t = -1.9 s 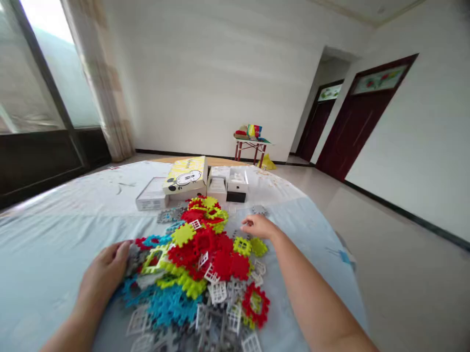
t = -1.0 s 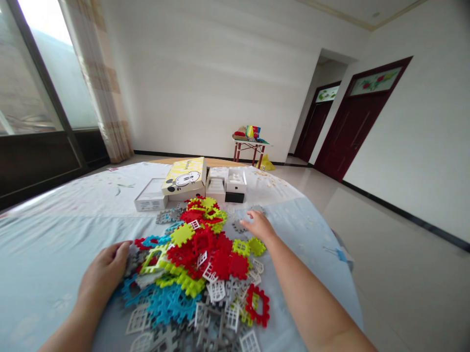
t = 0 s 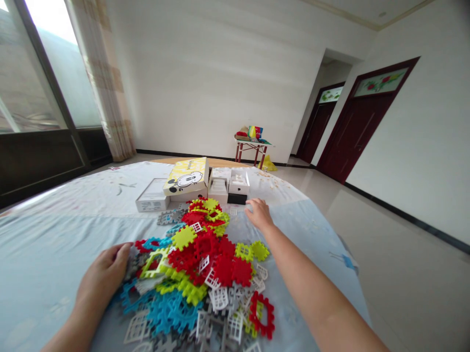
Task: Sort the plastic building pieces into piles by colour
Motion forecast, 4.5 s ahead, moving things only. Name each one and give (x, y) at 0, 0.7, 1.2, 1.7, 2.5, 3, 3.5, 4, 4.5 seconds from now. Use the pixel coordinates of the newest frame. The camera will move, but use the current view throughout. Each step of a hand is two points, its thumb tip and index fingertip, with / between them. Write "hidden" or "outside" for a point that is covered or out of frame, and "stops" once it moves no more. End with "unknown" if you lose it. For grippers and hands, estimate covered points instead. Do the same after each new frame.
grey square piece: (250, 207) (260, 211) stops
solid lime green square piece: (259, 251) (259, 251) (259, 251) (259, 249) (264, 228) (262, 228) (264, 223) (283, 212) (281, 213)
left hand: (129, 246)/(132, 247) (131, 246)/(132, 247) (129, 244)/(132, 244) (107, 246)/(124, 248) (114, 249)/(126, 248) (115, 247)/(128, 249) (117, 248)/(128, 248) stops
right hand: (247, 210)/(247, 203) (250, 219)/(245, 219) (276, 238)/(269, 238) (270, 259)/(253, 243) (270, 227)/(272, 219) (263, 235)/(264, 221) (268, 230)/(269, 219) (286, 217)/(287, 210) (282, 222)/(281, 218)

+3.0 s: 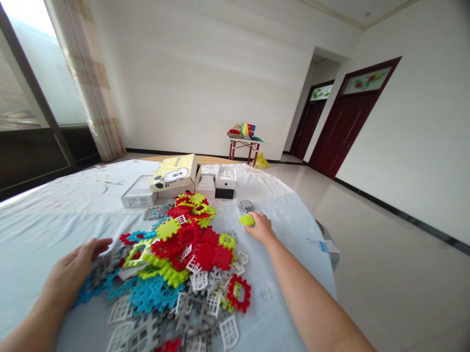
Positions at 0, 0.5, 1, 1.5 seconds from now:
solid lime green square piece: (247, 220) (249, 216) (268, 205) (266, 206)
right hand: (247, 227)/(249, 214) (252, 221)/(253, 212) (269, 209)/(272, 203) (266, 214)/(266, 211)

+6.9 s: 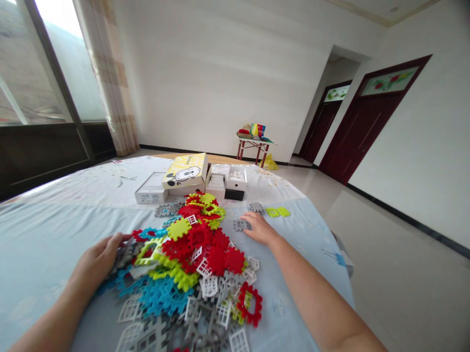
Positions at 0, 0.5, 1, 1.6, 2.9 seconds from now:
grey square piece: (240, 225) (237, 215) (243, 212) stops
red square piece: hidden hidden (221, 240) (221, 240) (287, 225)
right hand: (245, 231)/(239, 218) (240, 221)/(236, 220) (246, 214)/(241, 214) (222, 246)/(220, 231) (287, 227)/(289, 223)

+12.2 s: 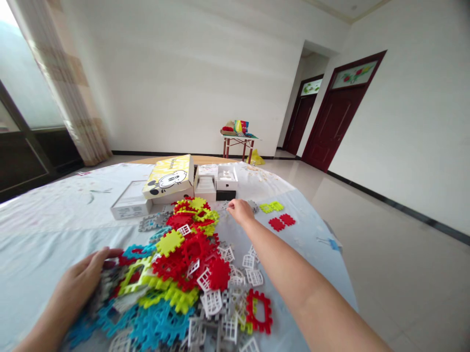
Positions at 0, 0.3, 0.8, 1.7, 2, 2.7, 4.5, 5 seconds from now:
lime green toothed piece: hidden hidden hidden hidden (190, 218) (186, 218) (266, 208) (276, 206)
right hand: (228, 210)/(229, 208) (236, 212)/(234, 211) (215, 215)/(213, 210) (186, 229)/(187, 217) (211, 207)/(209, 213) (186, 226)/(187, 213) (273, 212)/(264, 203) (283, 213)/(276, 207)

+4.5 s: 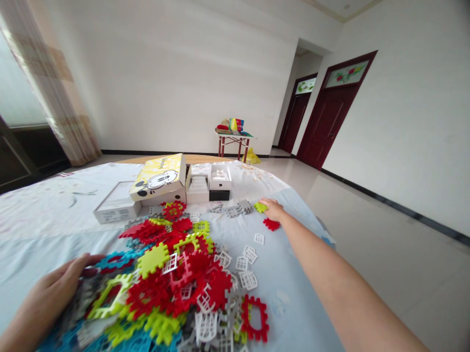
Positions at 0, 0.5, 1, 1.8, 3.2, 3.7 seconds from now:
lime green toothed piece: (261, 207) (270, 205) (269, 205) (269, 204) (269, 204) hidden
lime green open frame piece: (201, 227) (201, 227) (201, 227) (202, 228) (238, 226) (264, 204)
right hand: (267, 212)/(258, 203) (278, 212)/(270, 206) (277, 213)/(268, 205) (207, 236)/(202, 235) (239, 232)/(241, 219) (263, 208)/(266, 200)

